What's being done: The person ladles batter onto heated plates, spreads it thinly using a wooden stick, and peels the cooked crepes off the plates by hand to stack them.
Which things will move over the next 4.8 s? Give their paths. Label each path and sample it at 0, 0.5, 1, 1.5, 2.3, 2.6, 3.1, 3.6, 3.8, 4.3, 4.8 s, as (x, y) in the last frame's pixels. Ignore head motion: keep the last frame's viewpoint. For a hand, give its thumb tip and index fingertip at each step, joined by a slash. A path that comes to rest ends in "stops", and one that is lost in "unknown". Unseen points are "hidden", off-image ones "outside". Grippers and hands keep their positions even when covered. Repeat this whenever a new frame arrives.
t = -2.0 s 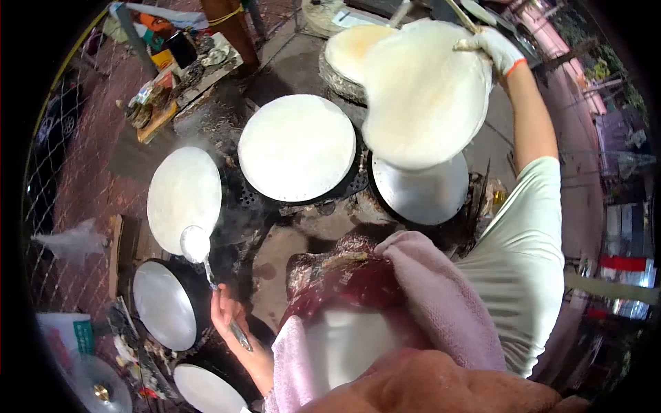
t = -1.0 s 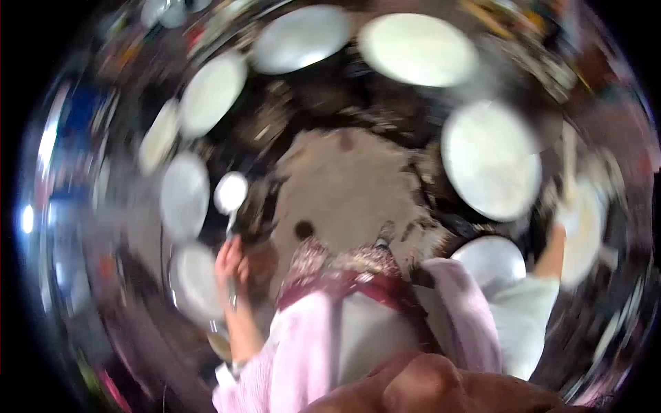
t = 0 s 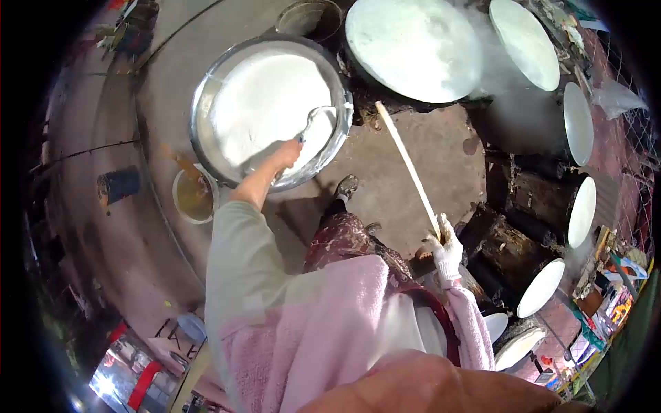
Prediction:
metal ladle: (306, 129) (323, 199) (190, 192) (469, 90) (619, 157) (596, 134) (596, 90) (596, 80) (584, 75) (587, 84) (574, 85)
long flat wooden stick: (413, 176) (362, 236) (454, 225) (507, 201) (593, 191) (593, 159) (593, 154) (595, 139) (599, 139) (595, 138) (592, 128)
left hand: (303, 144)/(297, 154) (319, 205)/(326, 207) (191, 223)/(220, 232) (444, 137)/(446, 160) (616, 158)/(612, 163) (595, 139)/(591, 139) (589, 96)/(587, 93) (591, 92)/(588, 92) (580, 86)/(577, 86) (586, 100)/(583, 101) (575, 104)/(570, 102)
right hand: (427, 234)/(443, 216) (382, 276)/(381, 265) (440, 280)/(445, 265) (486, 244)/(490, 236) (581, 208)/(580, 208) (583, 170)/(584, 176) (586, 164)/(582, 167) (594, 150)/(589, 149) (598, 161)/(595, 160) (596, 161)/(591, 159) (597, 153)/(592, 149)

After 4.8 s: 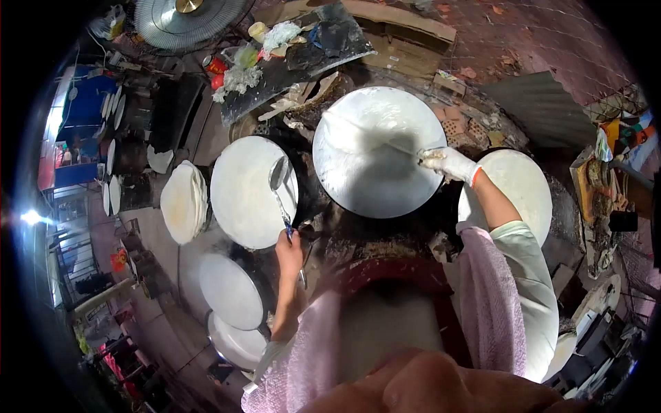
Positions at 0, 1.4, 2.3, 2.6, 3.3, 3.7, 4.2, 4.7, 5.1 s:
metal ladle: (281, 204) (296, 193) (281, 232) (290, 232) (311, 229) (338, 186) (379, 164) (342, 173) (394, 239)
long flat wooden stick: (387, 142) (349, 192) (396, 192) (418, 183) (380, 151) (447, 197) (393, 222) (381, 212) (396, 253)
left hand: (295, 232)/(294, 235) (297, 230)/(298, 227) (295, 260)/(298, 259) (304, 263)/(306, 262) (323, 264)/(323, 262) (342, 215)/(341, 219) (371, 179)/(371, 184) (334, 176)/(336, 182) (367, 256)/(366, 260)
right hand: (426, 164)/(421, 160) (348, 223)/(344, 221) (398, 220)/(401, 221) (428, 209)/(435, 212) (411, 201)/(414, 191) (443, 232)/(442, 224) (388, 246)/(388, 240) (379, 246)/(381, 239) (390, 277)/(394, 268)

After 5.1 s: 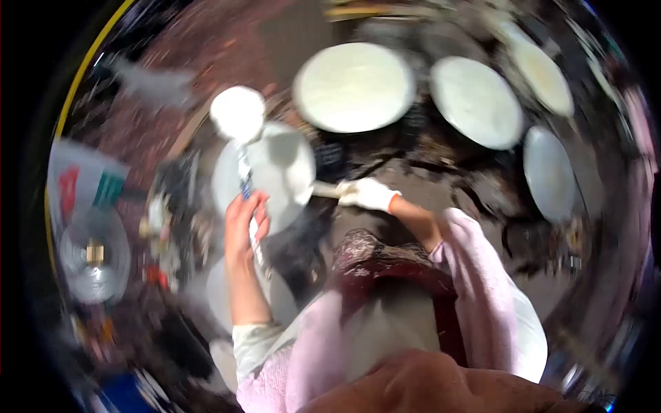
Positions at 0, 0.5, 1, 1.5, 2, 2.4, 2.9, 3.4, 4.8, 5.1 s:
metal ladle: (244, 165) (575, 168) (571, 167) (552, 146) (537, 151) (540, 166) (542, 175) (530, 174) (501, 174) (518, 186)
long flat wooden stick: (322, 189) (569, 223) (570, 203) (570, 186) (567, 175) (568, 173) (571, 166) (565, 172) (552, 190) (543, 191)
left hand: (253, 193)/(262, 198) (568, 176)/(566, 184) (568, 181)/(564, 181) (546, 164)/(543, 165) (536, 177)/(532, 178) (541, 194)/(538, 196) (544, 202)/(541, 204) (533, 199)/(528, 200) (497, 207)/(494, 206) (514, 217)/(511, 219)
right hand: (343, 202)/(343, 198) (557, 251)/(557, 246) (559, 228)/(565, 227) (563, 206)/(559, 205) (567, 207)/(566, 203) (572, 204)/(570, 200) (575, 196)/(573, 191) (578, 198)/(573, 193) (543, 211)/(537, 213) (542, 223)/(537, 226)

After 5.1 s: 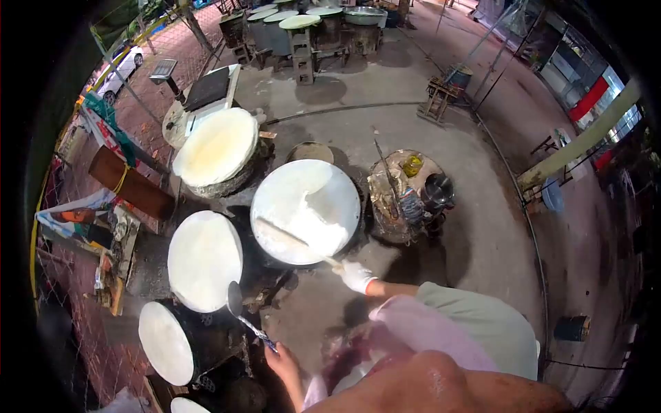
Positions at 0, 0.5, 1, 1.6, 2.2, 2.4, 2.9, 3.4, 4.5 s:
metal ladle: (248, 324) (283, 302) (293, 300) (295, 264) (316, 206) (315, 225) (294, 247) (227, 348) outside
long flat wooden stick: (302, 246) (334, 211) (325, 192) (360, 195) (343, 212) (348, 202) (341, 203) (293, 240) (134, 268)
left hand: (276, 343)/(277, 346) (315, 319)/(317, 322) (329, 315)/(331, 317) (326, 284)/(328, 288) (325, 216)/(327, 220) (329, 231)/(332, 233) (303, 273)/(314, 268) (239, 363)/(248, 360) outside
right hand: (335, 266)/(341, 265) (372, 227)/(381, 226) (364, 192)/(364, 182) (386, 217)/(382, 215) (374, 242)/(371, 241) (370, 237)/(366, 237) (375, 227)/(372, 224) (337, 261)/(334, 242) (177, 271)/(167, 260)

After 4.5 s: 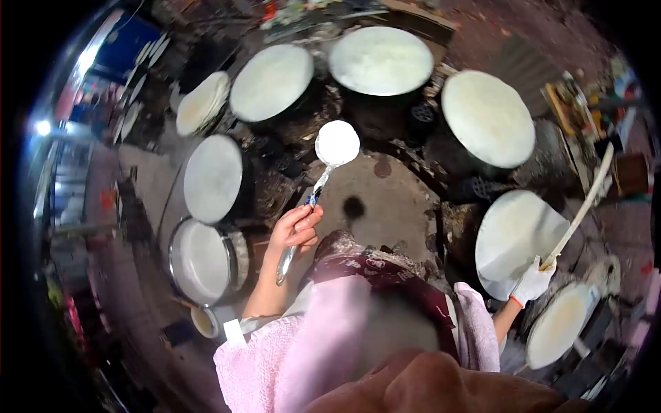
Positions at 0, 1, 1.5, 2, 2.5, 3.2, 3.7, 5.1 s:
metal ladle: (322, 181) (172, 238) (166, 226) (164, 237) (167, 252) (162, 251) (188, 259) (141, 296)
long flat wooden stick: (580, 214) (248, 19) (281, 38) (248, 31) (165, 45) (187, 137) (178, 155) (214, 249)
thin round crepe: (272, 82) (256, 75) (278, 90) (271, 87) (216, 66) (198, 106) stops
left hand: (302, 207)/(317, 213) (176, 254)/(180, 246) (166, 242)/(169, 231) (165, 250)/(170, 240) (172, 262)/(173, 255) (165, 261)/(166, 251) (193, 265)/(197, 266) (151, 305)/(149, 303)
right hand: (538, 259)/(553, 257) (253, 43)/(257, 37) (288, 62)/(302, 53) (263, 58)/(268, 52) (174, 54)/(175, 51) (192, 124)/(188, 121) (196, 147)/(193, 138) (250, 275)/(246, 261)

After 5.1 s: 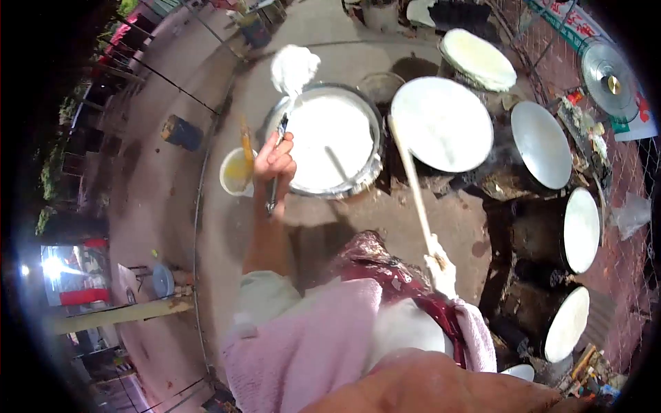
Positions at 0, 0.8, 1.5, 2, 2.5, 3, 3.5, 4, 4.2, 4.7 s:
metal ladle: (286, 112) (494, 118) (559, 139) (531, 93) (503, 97) (499, 110) (506, 119) (505, 111) (511, 110) (520, 163)
long flat wooden stick: (415, 191) (530, 191) (566, 166) (558, 158) (552, 136) (563, 142) (555, 135) (548, 139) (554, 140) (558, 162)
left hand: (278, 135)/(288, 135) (480, 114)/(486, 124) (559, 148)/(556, 147) (525, 112)/(524, 109) (504, 118)/(504, 121) (505, 133)/(504, 137) (513, 143)/(512, 147) (508, 129)/(503, 129) (509, 126)/(504, 125) (511, 174)/(506, 171)
right hand: (427, 258)/(432, 241) (517, 234)/(524, 229) (558, 192)/(564, 192) (555, 173)/(551, 176) (557, 162)/(553, 165) (570, 166)/(567, 165) (568, 158)/(564, 157) (567, 160)/(562, 157) (572, 163)/(568, 160) (571, 193)/(565, 189)

